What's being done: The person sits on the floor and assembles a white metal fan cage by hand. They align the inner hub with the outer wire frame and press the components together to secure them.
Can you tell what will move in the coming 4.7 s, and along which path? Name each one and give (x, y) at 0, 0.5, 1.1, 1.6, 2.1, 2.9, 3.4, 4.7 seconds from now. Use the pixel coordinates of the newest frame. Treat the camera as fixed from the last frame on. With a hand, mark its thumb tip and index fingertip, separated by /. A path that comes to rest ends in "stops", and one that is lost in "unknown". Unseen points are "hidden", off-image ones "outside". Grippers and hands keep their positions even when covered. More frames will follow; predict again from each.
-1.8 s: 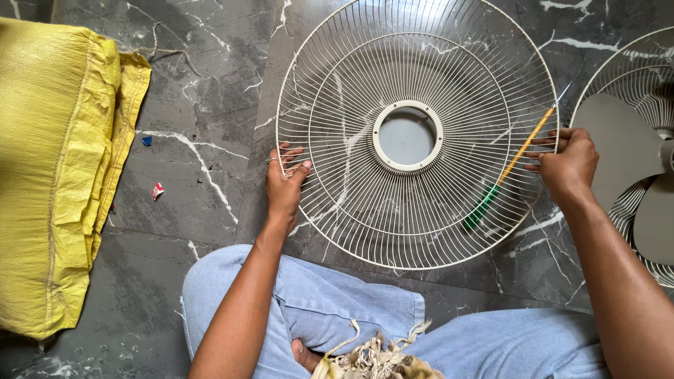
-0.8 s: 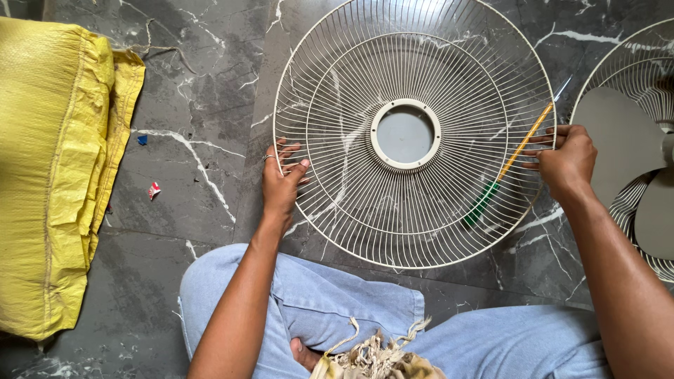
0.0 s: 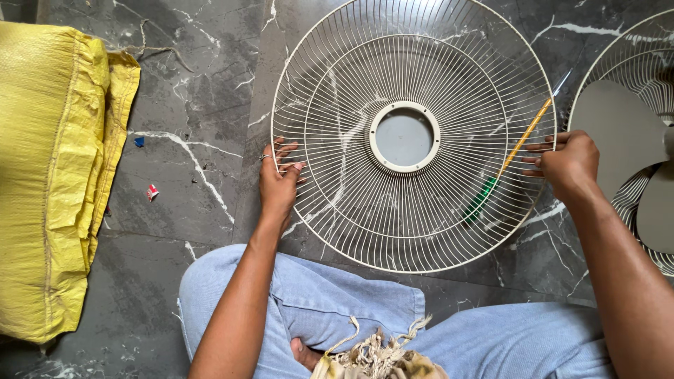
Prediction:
right hand: (544, 156)/(544, 140) (548, 163)/(547, 150) (540, 167)/(540, 152) (539, 165)/(542, 149) (536, 165)/(537, 152) (530, 170)/(535, 159) (533, 170)/(535, 164) (532, 174)/(535, 175)

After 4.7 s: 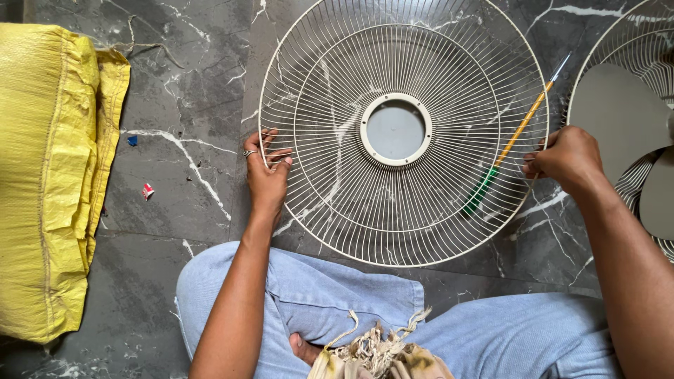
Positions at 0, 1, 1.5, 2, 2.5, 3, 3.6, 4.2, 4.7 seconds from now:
left hand: (290, 160)/(269, 131) (290, 160)/(268, 134) (284, 160)/(264, 144) (277, 150)/(281, 145) (275, 147)/(275, 138) (272, 147)/(269, 134) (280, 159)/(271, 158) (271, 140)/(283, 149) (270, 139)/(278, 142)
right hand: (531, 161)/(534, 162) (528, 160)/(538, 158) (425, 178)/(424, 151) (385, 176)/(387, 158) (383, 164)/(383, 152) (380, 174)/(386, 169) (381, 180)/(385, 167) (378, 181)/(383, 161) (381, 169)/(385, 156)

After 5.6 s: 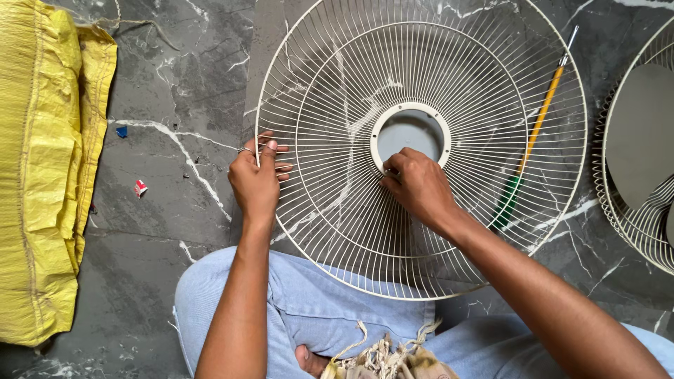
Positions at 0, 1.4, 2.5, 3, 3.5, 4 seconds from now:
right hand: (386, 181)/(389, 171) (424, 145)/(415, 137) (436, 176)/(433, 170) (434, 175)/(432, 169) (432, 174)/(432, 169) (433, 168)/(433, 164)

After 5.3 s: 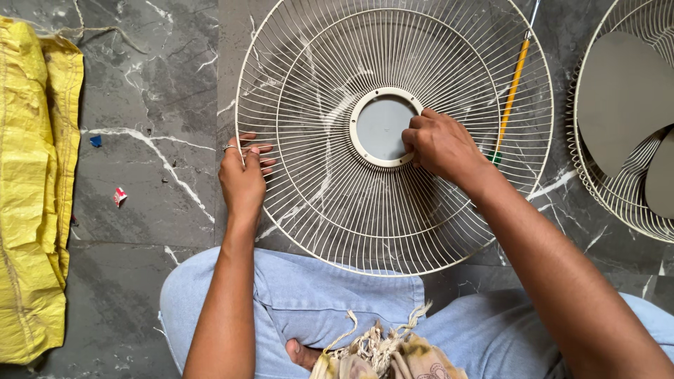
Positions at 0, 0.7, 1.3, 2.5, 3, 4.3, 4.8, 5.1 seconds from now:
right hand: (413, 155)/(413, 148) (414, 159)/(414, 148) (412, 156)/(415, 147) (416, 155)/(416, 143) (417, 144)/(415, 136) (408, 143)/(409, 141) (407, 149)/(404, 140) (454, 103)/(446, 100)

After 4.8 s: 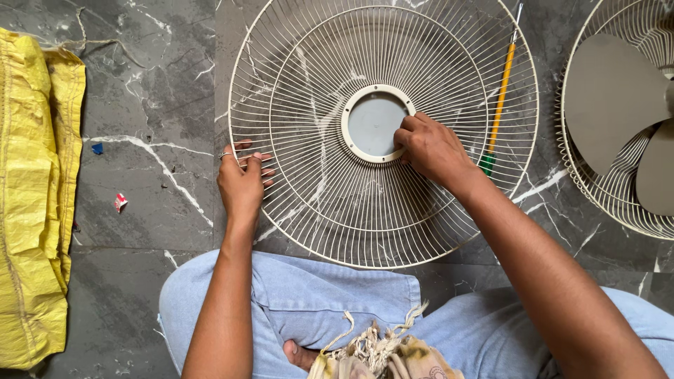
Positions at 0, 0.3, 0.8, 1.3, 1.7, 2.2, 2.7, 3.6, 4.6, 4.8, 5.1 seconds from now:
left hand: (256, 153)/(250, 142) (261, 153)/(250, 142) (261, 151)/(255, 144) (259, 151)/(241, 141) (260, 149)/(244, 139) (247, 136)/(220, 129) (185, 165)/(184, 158) (378, 195)/(375, 182) (387, 184)/(386, 178) (388, 185)/(388, 178) (391, 186)/(392, 181)
right hand: (403, 153)/(401, 143) (449, 107)/(441, 104) (413, 129)/(424, 109) (426, 115)/(431, 100) (418, 123)/(423, 116) (384, 210)/(385, 196) (375, 238)/(379, 222) (383, 203)/(373, 197) (408, 157)/(407, 149) stops

